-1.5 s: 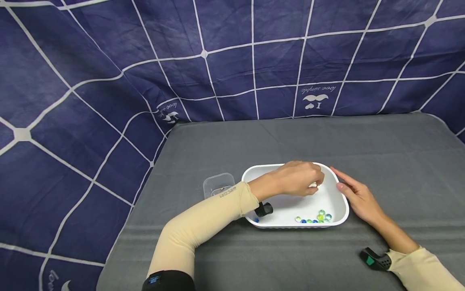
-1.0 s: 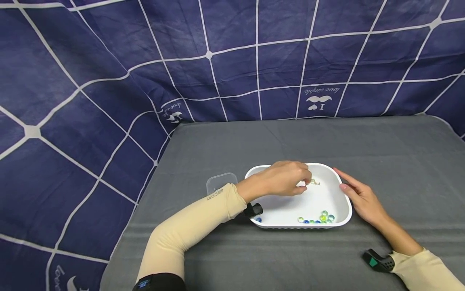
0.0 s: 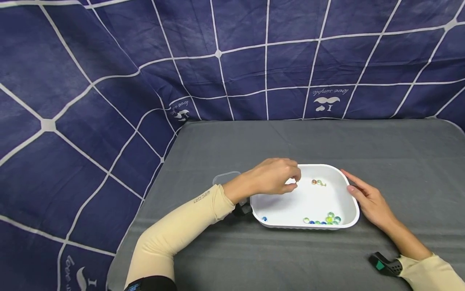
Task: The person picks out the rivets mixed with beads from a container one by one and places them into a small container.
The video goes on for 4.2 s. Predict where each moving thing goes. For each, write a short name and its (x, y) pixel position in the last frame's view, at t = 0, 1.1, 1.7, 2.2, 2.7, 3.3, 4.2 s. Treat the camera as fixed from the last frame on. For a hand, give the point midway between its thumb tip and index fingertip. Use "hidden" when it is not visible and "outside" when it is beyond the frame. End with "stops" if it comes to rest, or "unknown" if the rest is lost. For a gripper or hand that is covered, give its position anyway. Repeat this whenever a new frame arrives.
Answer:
small metal rivet: (296, 183) (271, 179) (252, 178) (244, 178) (239, 179) (238, 185) hidden
left hand: (295, 185) (270, 181) (252, 181) (243, 182) (237, 182) (235, 183) (243, 183)

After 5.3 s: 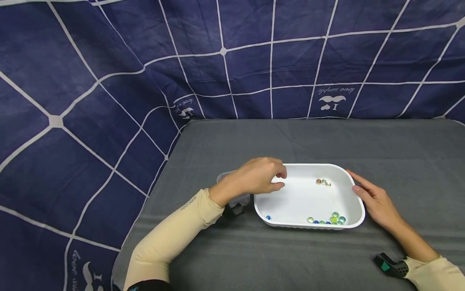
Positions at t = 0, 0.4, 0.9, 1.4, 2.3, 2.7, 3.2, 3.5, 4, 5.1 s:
left hand: (282, 184) (300, 186) (313, 186) (323, 186) (327, 185) (328, 186) (329, 186) (328, 187) (325, 188) (325, 190)

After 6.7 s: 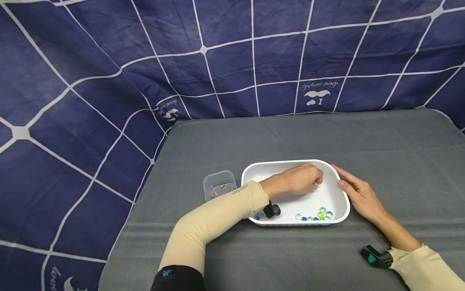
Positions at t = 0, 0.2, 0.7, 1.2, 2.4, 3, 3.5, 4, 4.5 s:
small metal rivet: (317, 184) (317, 184) (316, 183) (311, 183) (295, 174) (283, 174) (268, 173) (255, 175) hidden
left hand: (317, 187) (318, 187) (317, 185) (312, 184) (296, 175) (284, 175) (269, 175) (255, 176) unknown

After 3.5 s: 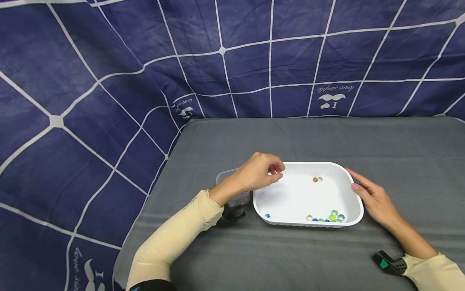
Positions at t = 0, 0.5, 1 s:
small metal rivet: (281, 172) (268, 173) hidden
left hand: (282, 174) (268, 175) unknown

